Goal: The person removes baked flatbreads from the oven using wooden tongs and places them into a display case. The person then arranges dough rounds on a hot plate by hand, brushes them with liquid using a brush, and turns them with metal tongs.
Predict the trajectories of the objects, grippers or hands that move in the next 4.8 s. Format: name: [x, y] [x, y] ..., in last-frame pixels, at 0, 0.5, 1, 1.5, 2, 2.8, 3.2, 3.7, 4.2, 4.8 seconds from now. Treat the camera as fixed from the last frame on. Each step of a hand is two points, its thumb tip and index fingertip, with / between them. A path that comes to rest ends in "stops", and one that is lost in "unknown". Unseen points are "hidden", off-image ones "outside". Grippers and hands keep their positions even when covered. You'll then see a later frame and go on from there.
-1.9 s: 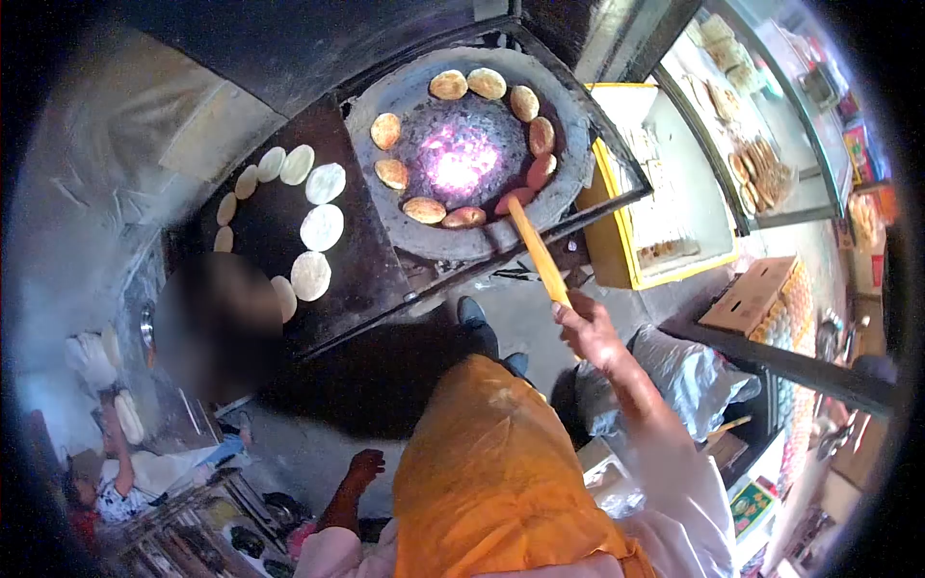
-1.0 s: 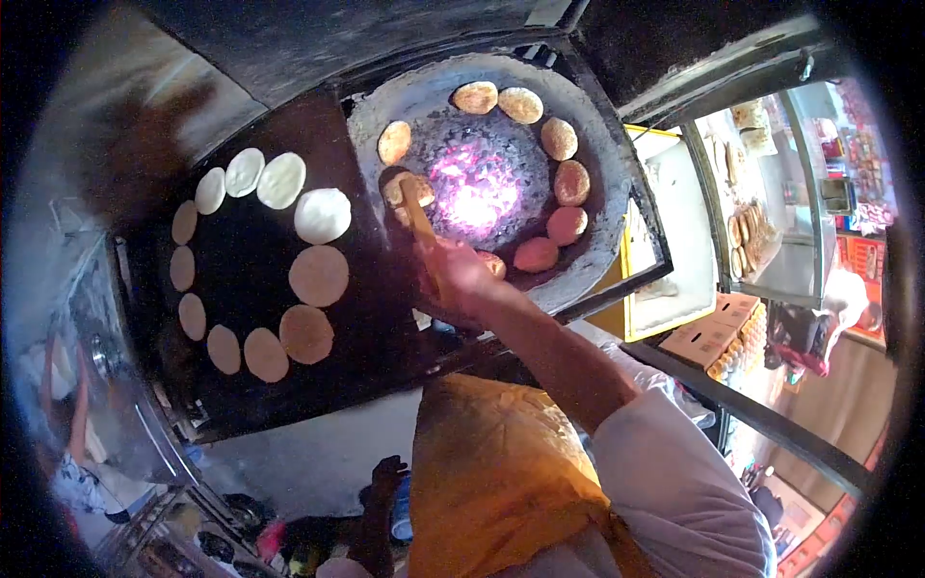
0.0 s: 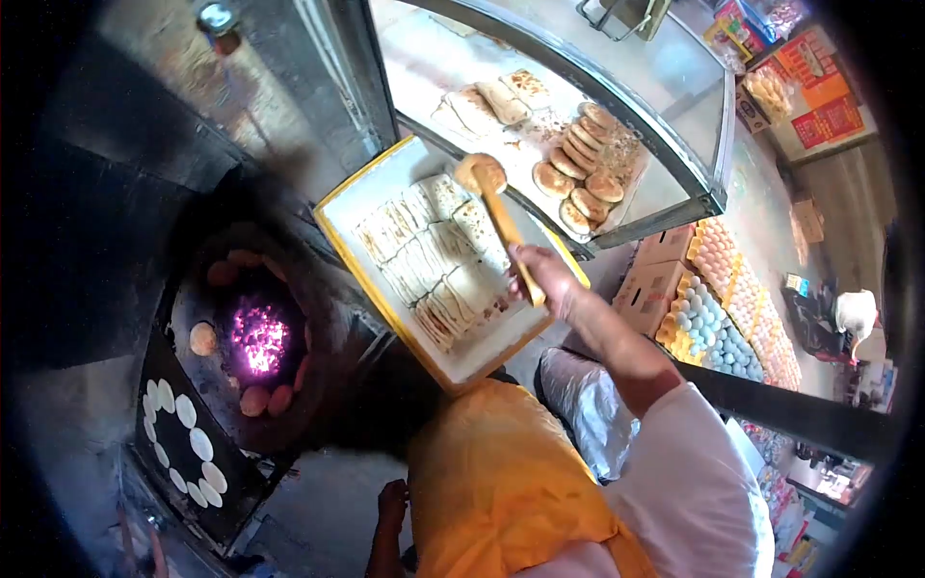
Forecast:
wooden tongs: [509, 236] [540, 220] [527, 117] [484, 151] [312, 271] [188, 335] [203, 302] [499, 197] [535, 182] [541, 226]
round baked flatbread: [481, 175] [511, 159] stops
round baked flatbread: [202, 340] [202, 340] [202, 340] [202, 340] [202, 340] [207, 337] [208, 300] [469, 151] [525, 140] [525, 140]
left hand: [404, 484]/[406, 482] [416, 483]/[415, 481] [434, 489]/[439, 490] [431, 480]/[435, 480] [436, 502]/[438, 507] [407, 521]/[405, 517] [382, 508]/[386, 502] [421, 470]/[423, 466] [413, 465]/[414, 463] [490, 156]/[486, 155]
right hand: [513, 247]/[511, 261] [550, 224]/[537, 247] [516, 115]/[522, 126] [479, 143]/[474, 157] [342, 296]/[336, 279] [185, 319]/[183, 312] [222, 297]/[219, 277] [505, 202]/[498, 215] [541, 175]/[523, 187] [550, 240]/[544, 251]

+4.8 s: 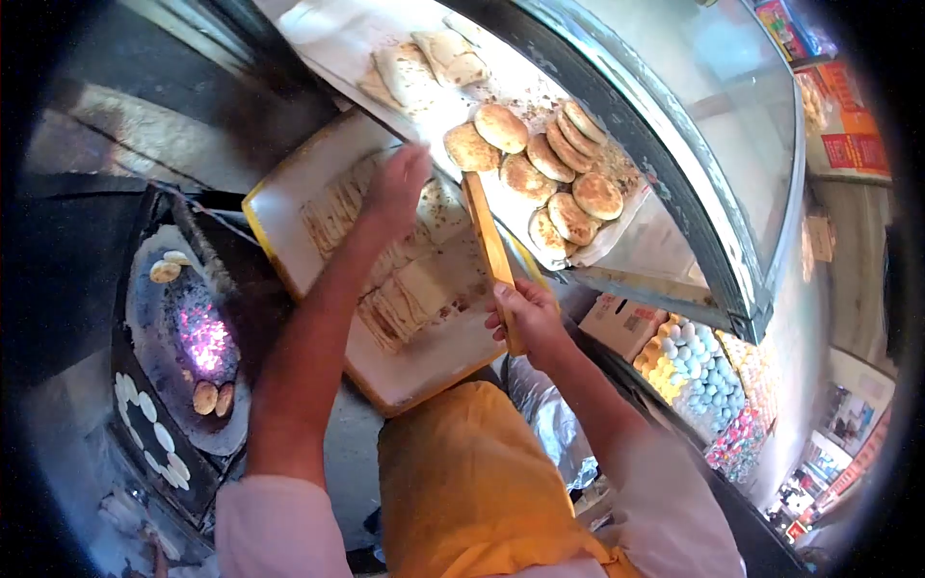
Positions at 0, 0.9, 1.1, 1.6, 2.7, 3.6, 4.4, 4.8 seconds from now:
wooden tongs: [491, 260] [462, 296] [353, 317] [244, 405] [138, 297] [153, 311] [515, 167] [368, 349]
round baked flatbread: [165, 270] [165, 270] [165, 270] [165, 270] [159, 279] [164, 285] [522, 106] [515, 104]
left hand: [427, 156]/[428, 151] [413, 317]/[411, 317] [382, 440]/[383, 428] [328, 475]/[330, 470] [353, 495]/[360, 498] [344, 498]/[348, 493] [348, 473]/[351, 467] [341, 488]/[347, 486]
right hand: [500, 285]/[492, 294] [479, 355]/[474, 338] [389, 381]/[385, 352] [268, 446]/[272, 422] [142, 304]/[138, 278] [165, 317]/[157, 293] [520, 156]/[502, 167] [390, 388]/[386, 385]

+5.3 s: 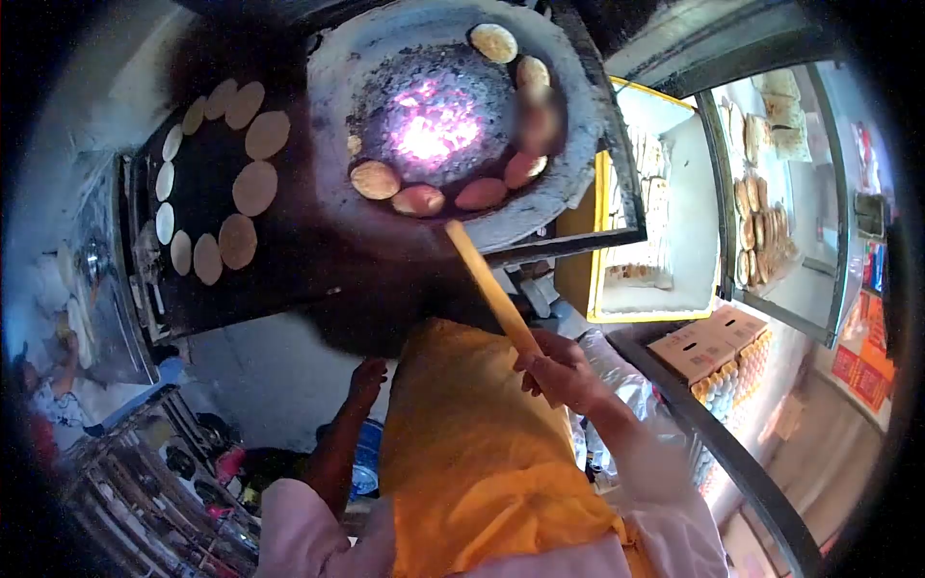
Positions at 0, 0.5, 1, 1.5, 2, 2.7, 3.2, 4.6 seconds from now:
wooden tongs: [494, 293] [385, 205] [403, 237] [733, 289] [775, 230] [637, 299] [489, 305] [430, 207]
round baked flatbread: [374, 179] [374, 179] [384, 170] [732, 209] [773, 197] hidden hidden hidden
left hand: [382, 361]/[386, 363] [373, 383]/[379, 385] [366, 373]/[374, 378] [421, 342]/[422, 348] [494, 381]/[488, 378] [404, 361]/[404, 358] [341, 382]/[343, 379] [339, 384]/[342, 377]
right hand: [528, 349]/[521, 336] [389, 196]/[389, 233] [407, 262]/[411, 281] [732, 301]/[716, 303] [778, 228]/[766, 225] [651, 345]/[628, 332] [495, 355]/[499, 345] [447, 233]/[458, 237]

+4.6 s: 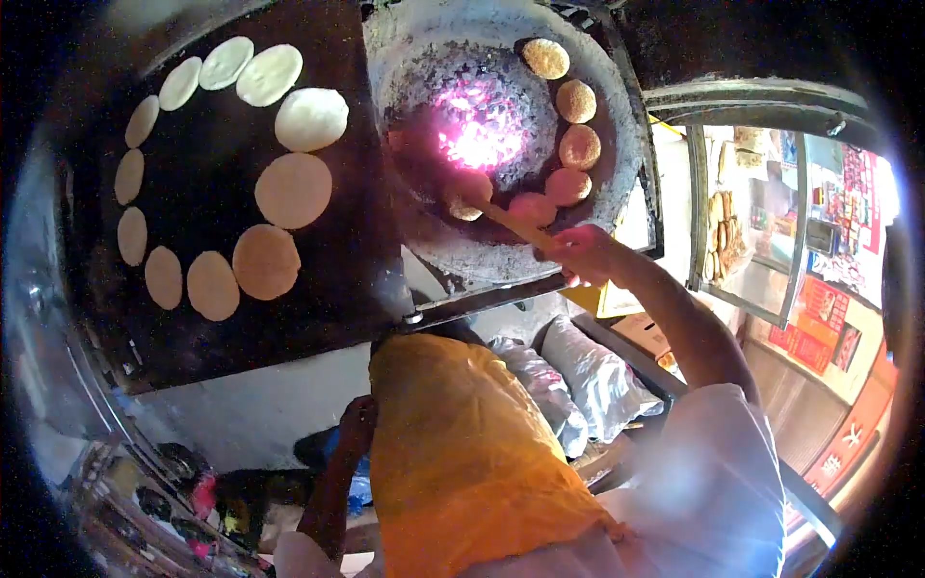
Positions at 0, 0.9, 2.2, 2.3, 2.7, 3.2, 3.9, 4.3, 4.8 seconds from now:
wooden tongs: [523, 230] [656, 362] [706, 278] [707, 272] [712, 264] [702, 271] [697, 281] [690, 299] [684, 305]
round baked flatbread: [468, 195] [605, 259] [677, 234] [677, 227] [684, 217] [671, 226] hidden hidden hidden
left hand: [376, 408]/[373, 399] [642, 290]/[639, 270] [724, 209]/[717, 185] [728, 209]/[720, 186] [730, 213]/[722, 193] [726, 217]/[719, 200] [726, 204]/[717, 191] [728, 229]/[728, 205] [721, 224]/[721, 204]
right hand: [549, 259]/[550, 261] [670, 411]/[646, 390] [708, 304]/[698, 296] [710, 297]/[699, 289] [713, 285]/[704, 280] [706, 298]/[696, 291] [700, 302]/[690, 295] [694, 320]/[684, 315] [687, 327]/[677, 320]

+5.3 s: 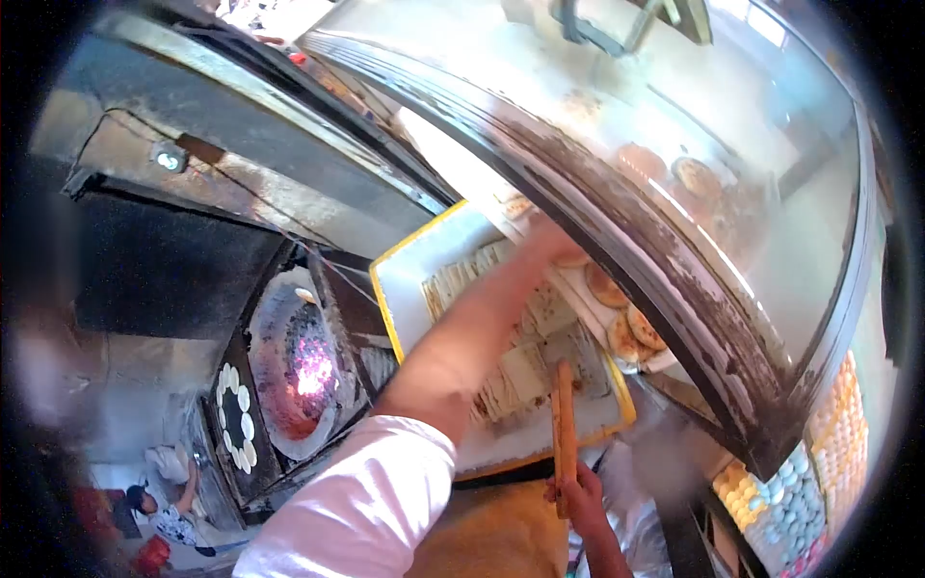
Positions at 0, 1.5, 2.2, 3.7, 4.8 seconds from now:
wooden tongs: [564, 436] [563, 450] [565, 405] [516, 465] [550, 359]
round baked flatbread: hidden [530, 204] [492, 363] [451, 418] [465, 339]
left hand: [604, 245]/[594, 210] [534, 207]/[510, 195] [460, 350]/[499, 335] [428, 406]/[458, 400] [440, 330]/[458, 318]
right hand: [565, 476]/[560, 463] [558, 491]/[567, 470] [545, 477]/[584, 447] [501, 518]/[527, 496] [550, 376]/[546, 382]

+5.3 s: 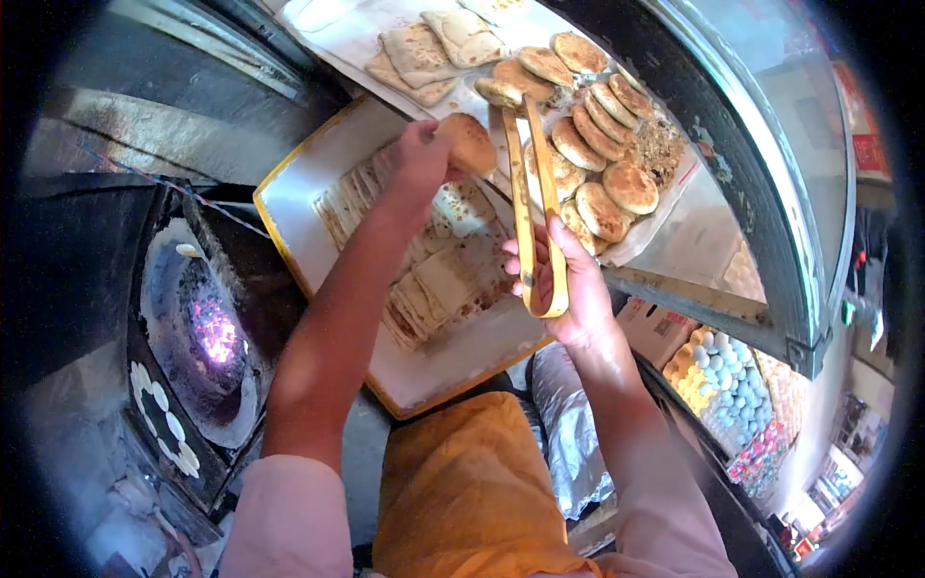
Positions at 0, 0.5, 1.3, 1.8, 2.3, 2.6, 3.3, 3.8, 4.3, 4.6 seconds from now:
wooden tongs: [535, 207] [537, 325] hidden hidden hidden hidden [502, 467] [422, 507] [352, 528] [296, 534]
round baked flatbread: [499, 92] [513, 126] [516, 125] [516, 125] [516, 125] [516, 125] [516, 125] [516, 125] hidden hidden
round baked flatbread: [548, 66] [550, 69] [554, 74] [549, 86] [549, 86] [549, 86] [549, 86] [549, 86] hidden hidden
round baked flatbread: [580, 53] [580, 53] [580, 53] [589, 55] [574, 63] [570, 69] [557, 76] [557, 76] hidden hidden
round baked flatbread: [464, 144] [492, 147] [492, 147] [492, 147] [492, 147] [492, 147] [492, 147] [492, 147] hidden hidden
left hand: [454, 132]/[444, 128] [513, 85]/[497, 66] [565, 83]/[558, 39] [599, 75]/[584, 42] [582, 42]/[564, 29] [562, 57]/[546, 46] [438, 391]/[444, 356] [326, 491]/[329, 482] [331, 531]/[336, 522] [322, 525]/[320, 522]
right hand: [560, 221]/[523, 228] [557, 377]/[538, 368] unknown

